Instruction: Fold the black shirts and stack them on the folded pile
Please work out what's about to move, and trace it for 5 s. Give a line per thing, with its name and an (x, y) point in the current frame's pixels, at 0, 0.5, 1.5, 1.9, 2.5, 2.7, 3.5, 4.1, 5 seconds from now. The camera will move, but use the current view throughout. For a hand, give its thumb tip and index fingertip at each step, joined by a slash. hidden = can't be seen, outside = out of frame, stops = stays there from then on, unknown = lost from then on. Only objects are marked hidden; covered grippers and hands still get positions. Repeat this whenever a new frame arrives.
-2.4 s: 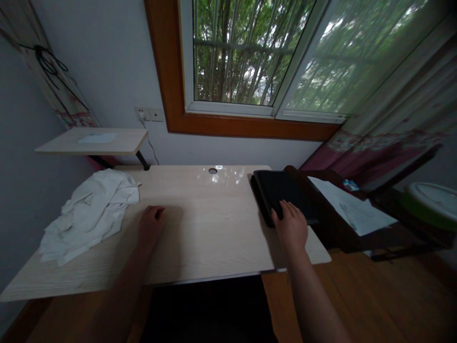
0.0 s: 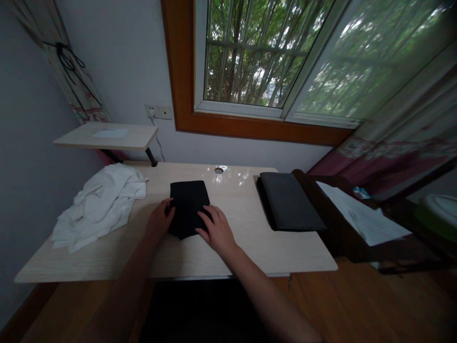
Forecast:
black Nike T-shirt: (190, 207) (191, 203) (210, 207) (209, 207) (208, 204) (207, 204) (195, 202) stops
left hand: (174, 208)/(173, 199) (171, 211)/(170, 198) (182, 221)/(187, 210) (188, 227)/(194, 216) (181, 219)/(187, 216) (176, 215)/(182, 210) (131, 212)/(125, 206) (139, 211)/(130, 202) (190, 230)/(197, 224)
right hand: (198, 230)/(198, 213) (180, 237)/(180, 213) (248, 204)/(244, 201) (234, 210)/(231, 205) (228, 198)/(227, 189) (231, 198)/(230, 189) (241, 208)/(240, 199) (225, 221)/(224, 211) (220, 203)/(218, 205)

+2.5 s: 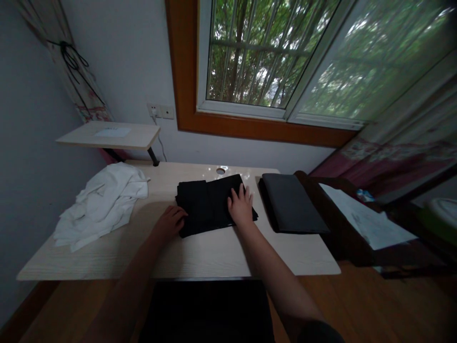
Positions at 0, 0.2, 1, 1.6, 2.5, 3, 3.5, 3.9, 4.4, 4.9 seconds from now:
black Nike T-shirt: (210, 205) (208, 205) (196, 203) (199, 204) (198, 205) (196, 205) (203, 226) (200, 232) (202, 228) (205, 225)
left hand: (182, 220)/(188, 216) (177, 216)/(183, 210) (133, 211)/(127, 206) (140, 211)/(132, 202) (191, 230)/(198, 225) (187, 224)/(191, 220) (142, 212)/(143, 209) (150, 210)/(152, 209) (154, 212)/(156, 209) (160, 214)/(163, 213)
right hand: (230, 199)/(229, 190) (233, 199)/(232, 190) (243, 209)/(241, 200) (227, 222)/(226, 212) (222, 204)/(220, 206) (239, 191)/(239, 182) (270, 191)/(276, 186) (216, 221)/(210, 221) (205, 222)/(202, 201) (229, 204)/(235, 185)

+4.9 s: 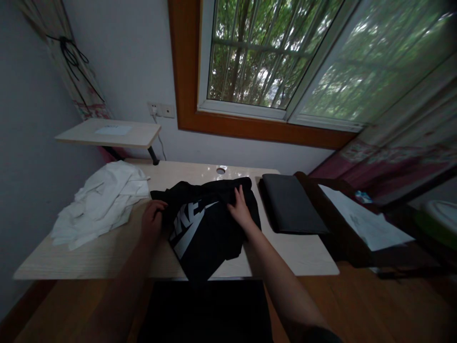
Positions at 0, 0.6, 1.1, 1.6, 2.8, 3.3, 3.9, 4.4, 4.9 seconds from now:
black Nike T-shirt: (206, 225) (214, 229) (213, 231) (214, 228) (189, 216) (183, 209) (181, 210) (152, 217) (87, 187)
left hand: (160, 213)/(163, 212) (177, 227)/(179, 232) (179, 227)/(179, 232) (180, 219)/(184, 211) unknown
right hand: (229, 204)/(235, 185) (236, 203)/(239, 197) (211, 215)/(209, 208) (224, 190)/(223, 188) (181, 228)/(173, 225) (197, 216)/(197, 199) (191, 225)/(185, 211) (206, 225)/(199, 220) (206, 229)/(199, 226)

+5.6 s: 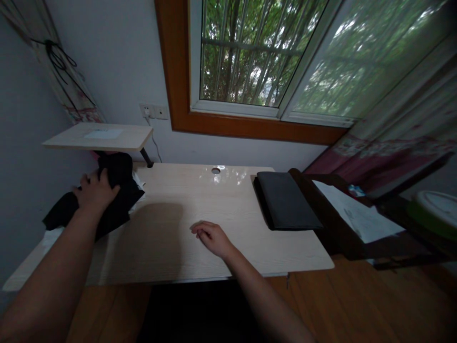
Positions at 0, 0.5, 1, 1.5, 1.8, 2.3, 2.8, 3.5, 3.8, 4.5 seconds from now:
gray T-shirt with black lettering: (288, 200) (288, 200) (288, 200) (288, 200) (288, 200) (287, 198) (265, 192) (208, 199) (203, 201) (204, 200)
left hand: (121, 184)/(106, 170) (121, 181)/(121, 172) (160, 202)/(165, 198) (160, 205)/(164, 201) stops
right hand: (201, 233)/(192, 234) (200, 234)/(191, 236) (202, 233)/(192, 233) (242, 210)/(238, 201) (269, 206)/(277, 195) (275, 207)/(279, 205) (271, 192)/(275, 192) (226, 203)/(227, 197) (222, 209)/(221, 199) (199, 213)/(198, 206)

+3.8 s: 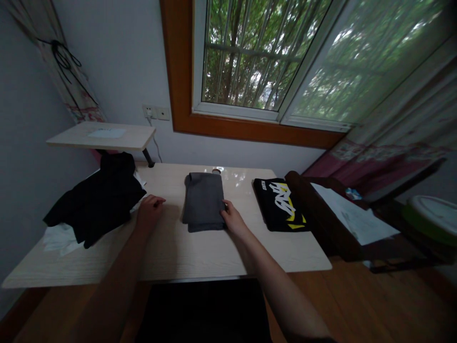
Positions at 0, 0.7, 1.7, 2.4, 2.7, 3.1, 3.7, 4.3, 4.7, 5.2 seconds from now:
gray T-shirt with black lettering: (204, 201) (206, 200) (223, 203) (220, 203) (208, 207) (212, 204) (209, 204) (208, 202) (208, 205) (198, 203)
left hand: (161, 203)/(165, 202) (162, 205)/(166, 203) (185, 210)/(186, 203) (164, 204)/(166, 200) (137, 200)/(135, 194) (157, 205)/(155, 195) (191, 214)/(192, 198) (188, 216)/(190, 203) (171, 214)/(181, 206) (124, 168)/(128, 162)
right hand: (223, 210)/(222, 200) (200, 213)/(200, 206) (262, 213)/(265, 211) (264, 221)/(266, 222) (255, 215)/(258, 208) (222, 228)/(220, 223) (249, 190)/(248, 184) (212, 220)/(212, 211) (232, 208)/(232, 207) (291, 181)/(294, 184)

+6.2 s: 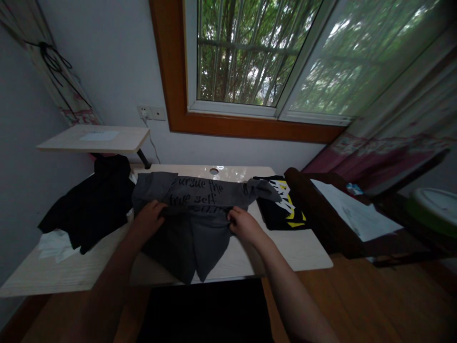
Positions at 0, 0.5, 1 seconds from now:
left hand: (160, 217)/(167, 209) (163, 218)/(169, 214) (181, 205)/(182, 199)
right hand: (236, 224)/(230, 221) (237, 220)/(232, 219) (219, 216)/(216, 212)

